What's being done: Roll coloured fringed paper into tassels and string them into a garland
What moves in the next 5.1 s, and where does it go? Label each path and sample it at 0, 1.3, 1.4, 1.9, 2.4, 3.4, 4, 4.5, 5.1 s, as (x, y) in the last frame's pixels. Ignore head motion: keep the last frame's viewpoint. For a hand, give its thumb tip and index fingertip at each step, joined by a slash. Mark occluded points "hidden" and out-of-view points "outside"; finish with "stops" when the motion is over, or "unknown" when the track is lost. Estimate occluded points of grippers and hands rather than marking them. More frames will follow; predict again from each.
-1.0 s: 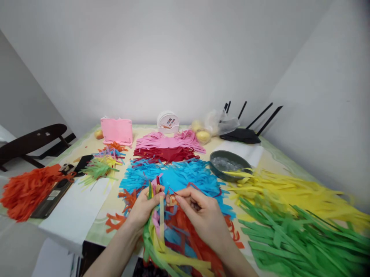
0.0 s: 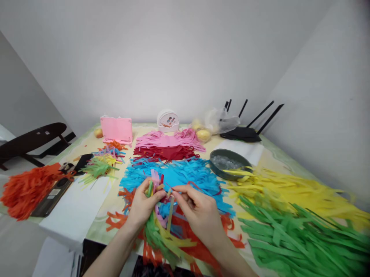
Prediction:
multicoloured bunch of paper tassels: (161, 223) (162, 226) (163, 222) (158, 225) (157, 206) (162, 220) (163, 222) stops
needle threaded with white ribbon: (170, 192) (195, 176) (218, 170) (164, 188) (179, 178) (171, 197) (196, 187) (171, 186) (170, 193)
left hand: (166, 191)/(161, 185) (175, 196)/(172, 203) (168, 190)/(171, 193) (173, 202)/(172, 202) (147, 182)/(154, 176) (166, 194)/(166, 193) (174, 202)/(175, 199) (170, 198)/(167, 195) (161, 191)/(160, 187)
right hand: (175, 193)/(172, 194) (195, 175)/(196, 177) (219, 169)/(221, 172) (163, 192)/(160, 194) (178, 179)/(181, 186) (172, 194)/(176, 202) (200, 180)/(198, 182) (169, 186)/(171, 193) (171, 194)/(172, 203)

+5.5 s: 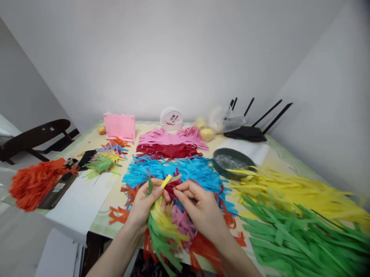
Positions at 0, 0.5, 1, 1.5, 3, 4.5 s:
multicoloured bunch of paper tassels: (166, 219) (167, 220) (167, 220) (167, 220) (169, 224) (161, 227)
needle threaded with white ribbon: (173, 189) (174, 190) (174, 191) (173, 195) (182, 192) (164, 194)
left hand: (164, 187)/(162, 184) (165, 188)/(164, 186) (165, 187)/(163, 187) (168, 192)/(167, 197) (170, 190)/(171, 190) (160, 195)/(170, 186)
right hand: (176, 190)/(176, 198) (176, 191)/(176, 200) (176, 191)/(177, 200) (173, 192)/(174, 187) (182, 190)/(178, 182) (166, 194)/(159, 188)

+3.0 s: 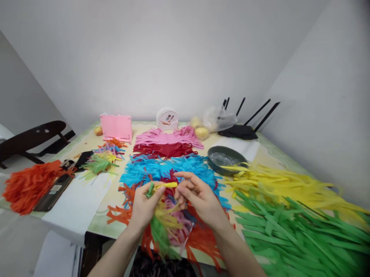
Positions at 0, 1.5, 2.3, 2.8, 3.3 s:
multicoloured bunch of paper tassels: (165, 219) (158, 222) (153, 224) stops
needle threaded with white ribbon: (177, 188) (160, 190) (157, 196) (160, 196) (162, 197)
left hand: (166, 187)/(167, 187) (157, 192)/(166, 183) (151, 190)/(153, 177) (155, 195)/(159, 185) (155, 194)/(159, 185)
right hand: (177, 186)/(173, 179) (161, 191)/(156, 185) (159, 195)/(155, 199) (161, 198)/(162, 209) (162, 197)/(153, 206)

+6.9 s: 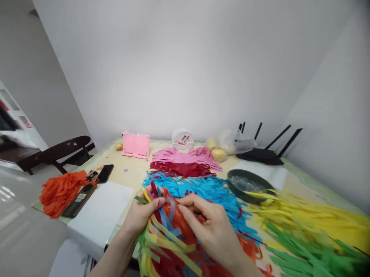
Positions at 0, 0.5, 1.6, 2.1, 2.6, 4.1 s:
multicoloured bunch of paper tassels: (163, 227) (177, 243) (159, 220) (172, 237) (172, 240) (166, 234)
needle threaded with white ribbon: (176, 203) (187, 205) (186, 190) (188, 203) (186, 210) (224, 182)
left hand: (165, 197)/(164, 194) (179, 208)/(174, 208) (150, 192)/(153, 191) (172, 203)/(171, 201) (173, 205)/(173, 201) (167, 197)/(170, 196)
right hand: (181, 205)/(176, 213) (191, 206)/(184, 204) (187, 190)/(185, 192) (190, 204)/(188, 206) (187, 210)/(189, 222) (217, 184)/(216, 183)

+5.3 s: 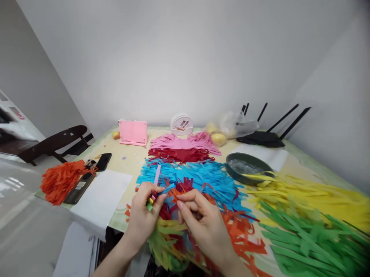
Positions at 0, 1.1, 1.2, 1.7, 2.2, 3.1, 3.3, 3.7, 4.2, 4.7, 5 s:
multicoloured bunch of paper tassels: (166, 229) (160, 225) (158, 225) (156, 236) (159, 233) (157, 232) (159, 233) (158, 233) (150, 205) (131, 188) (149, 208)
needle threaded with white ribbon: (176, 200) (262, 162) (272, 157) (159, 188) (167, 194) (258, 154) (292, 149) (167, 187) (152, 164) (166, 152) (166, 162)
left hand: (164, 194)/(164, 194) (152, 184)/(156, 182) (150, 181)/(154, 180) (168, 202)/(164, 202) (157, 191)/(158, 186) (160, 195)/(161, 195) (164, 193)/(168, 194) (164, 190)/(168, 196) (158, 175)/(157, 181) (137, 160)/(139, 151) (149, 173)/(151, 171)
right hand: (177, 202)/(177, 206) (272, 154)/(275, 159) (263, 155)/(265, 157) (161, 187)/(159, 191) (171, 195)/(168, 202) (255, 151)/(263, 154) (285, 144)/(296, 146) (171, 186)/(166, 184) (154, 165)/(153, 167) (167, 153)/(166, 154) (167, 164)/(167, 163)

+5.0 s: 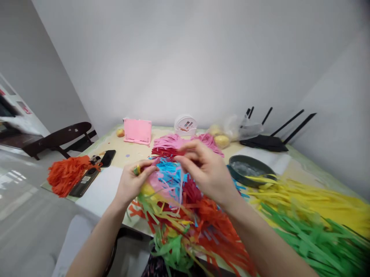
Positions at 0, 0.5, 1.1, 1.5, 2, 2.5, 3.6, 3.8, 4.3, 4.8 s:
multicoloured bunch of paper tassels: (156, 200) (157, 211) (160, 211) (163, 217) (170, 215) (173, 210) (157, 218) (159, 217) (158, 218) (151, 220)
needle threaded with white ribbon: (176, 158) (167, 188) (168, 191) (175, 178) (297, 128) (260, 137) (163, 191) (164, 193) (162, 186) (163, 182)
left hand: (158, 168)/(159, 166) (160, 184)/(161, 182) (163, 188)/(166, 186) (168, 192)/(172, 191) (160, 190)/(169, 188) (168, 182)/(171, 173) (154, 188)/(156, 185) (161, 193)/(163, 194) (159, 186)/(168, 190) (148, 186)/(147, 182)
right hand: (177, 159)/(176, 158) (168, 186)/(172, 195) (166, 189)/(165, 180) (178, 177)/(178, 180) (294, 128)/(303, 129) (232, 139)/(234, 136) (164, 191)/(162, 196) (163, 191)/(160, 185) (164, 186)/(161, 184) (163, 183)/(164, 184)

